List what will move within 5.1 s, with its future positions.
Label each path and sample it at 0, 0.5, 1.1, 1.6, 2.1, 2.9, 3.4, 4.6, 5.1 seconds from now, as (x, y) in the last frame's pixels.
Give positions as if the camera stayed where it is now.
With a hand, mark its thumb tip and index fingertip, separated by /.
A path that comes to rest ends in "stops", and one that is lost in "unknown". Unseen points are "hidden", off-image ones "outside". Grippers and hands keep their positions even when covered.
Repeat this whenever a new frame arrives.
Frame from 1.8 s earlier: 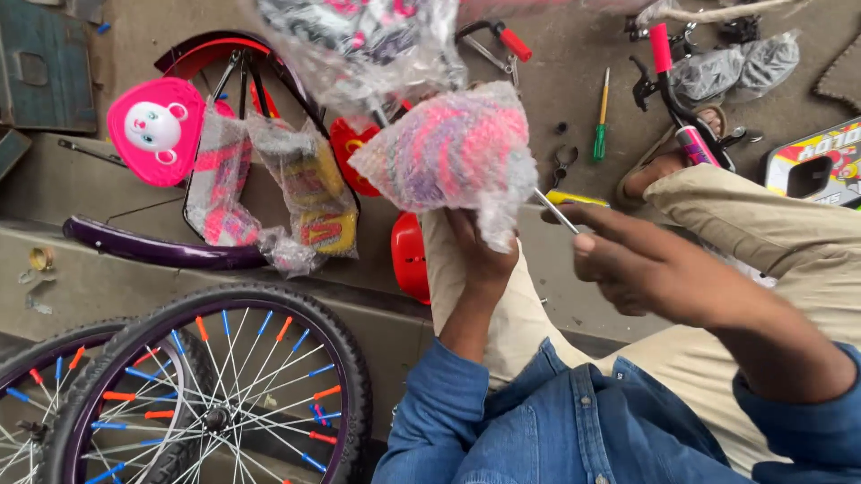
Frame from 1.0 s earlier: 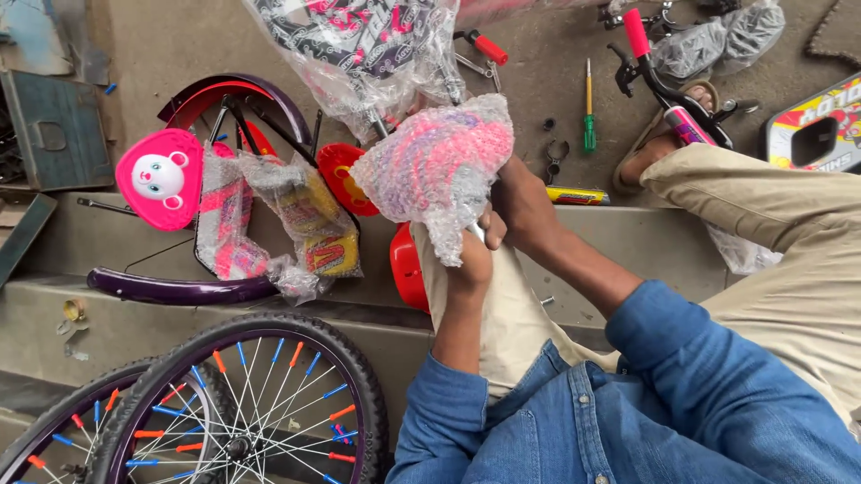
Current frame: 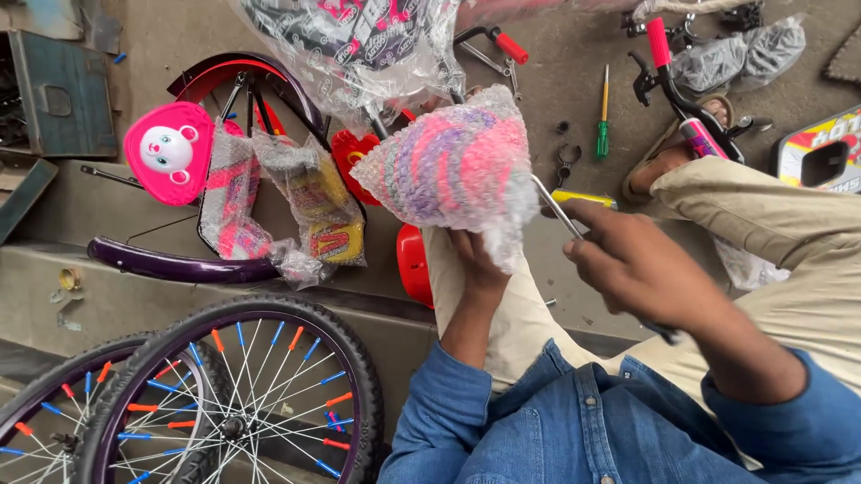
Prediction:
bubble-wrapped pink bicycle saddle with backrest: (451, 164) (443, 164) (449, 168) (458, 162) (462, 162) stops
metal wrench: (581, 239) (578, 254) (574, 273) (551, 259) (531, 246) hidden hidden (527, 194) (530, 219)
left hand: (435, 203)/(470, 205) (440, 200)/(480, 205) (453, 201)/(487, 211) (449, 197)/(487, 215) (460, 195)/(488, 208) (447, 197)/(487, 222) (453, 194)/(489, 208) (449, 193)/(493, 201) (450, 201)/(492, 204)
right hand: (564, 254)/(550, 221) (491, 207)/(490, 169) (555, 262)/(535, 215) (508, 199)/(507, 170) (533, 269)/(519, 203) (532, 207)/(522, 176) (526, 210)/(514, 183) (543, 219)/(534, 169) (538, 206)/(521, 175)

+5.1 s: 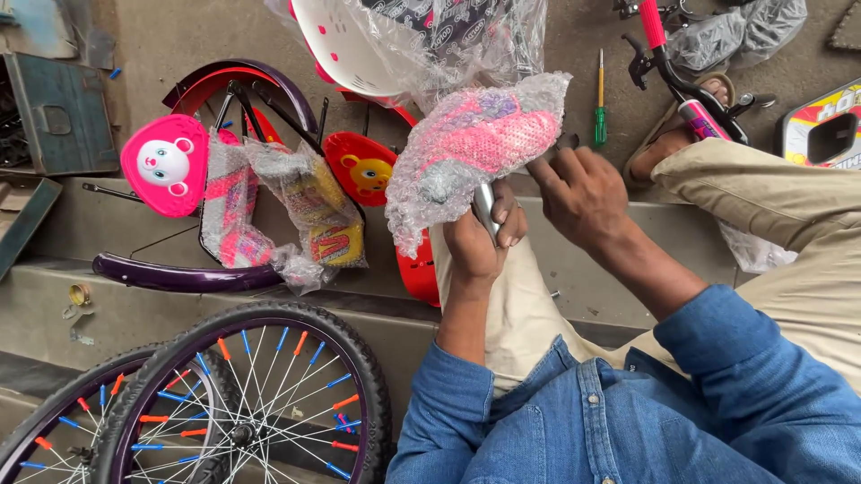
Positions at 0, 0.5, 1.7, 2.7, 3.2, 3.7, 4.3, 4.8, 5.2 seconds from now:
bubble-wrapped pink bicycle saddle with backrest: (471, 144) (474, 144) (459, 141) (486, 140) (433, 150) (422, 146) (447, 136) (479, 159) (476, 153)
metal wrench: (539, 196) (542, 221) hidden hidden (581, 166) (487, 168) hidden hidden hidden
left hand: (456, 180)/(499, 182) (458, 178)/(498, 188) (446, 183)/(494, 185) (418, 185)/(463, 191) (415, 186)/(459, 192) (411, 180)/(463, 185) (487, 177)/(479, 167) (501, 178)/(483, 159) (525, 186)/(497, 155)
right hand: (545, 183)/(528, 152) (552, 246)/(552, 173) (536, 195)/(520, 146) (572, 248)/(566, 231) (599, 204)/(592, 164) (508, 187)/(481, 150) (520, 194)/(496, 152) (591, 253)/(584, 224) (614, 234)/(606, 218)

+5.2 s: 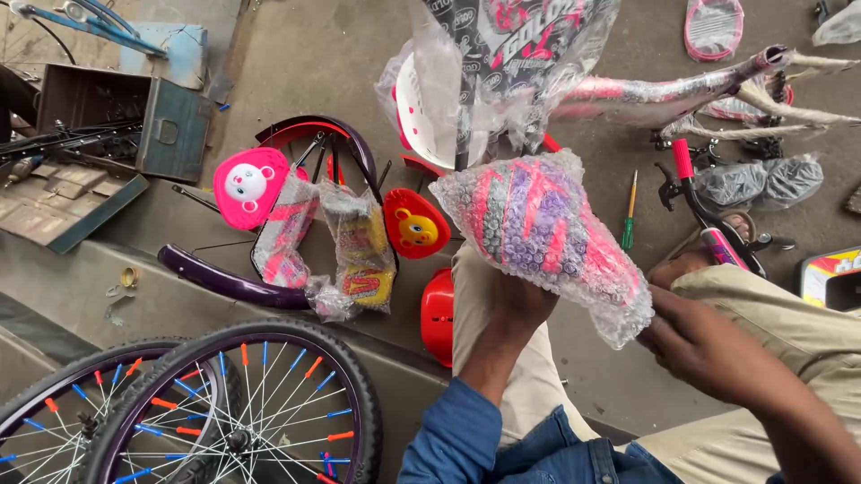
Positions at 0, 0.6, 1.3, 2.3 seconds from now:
bubble-wrapped pink bicycle saddle with backrest: (538, 229) (528, 226) (492, 199) (495, 227)
metal wrench: hidden (631, 311) (556, 236) hidden
left hand: (574, 266)/(556, 235) (558, 260)/(551, 246) (476, 229)/(514, 242) (497, 248)/(516, 269)
right hand: (647, 327)/(641, 313) (631, 333)/(613, 318) (556, 242)/(549, 217) (584, 318)/(564, 314)

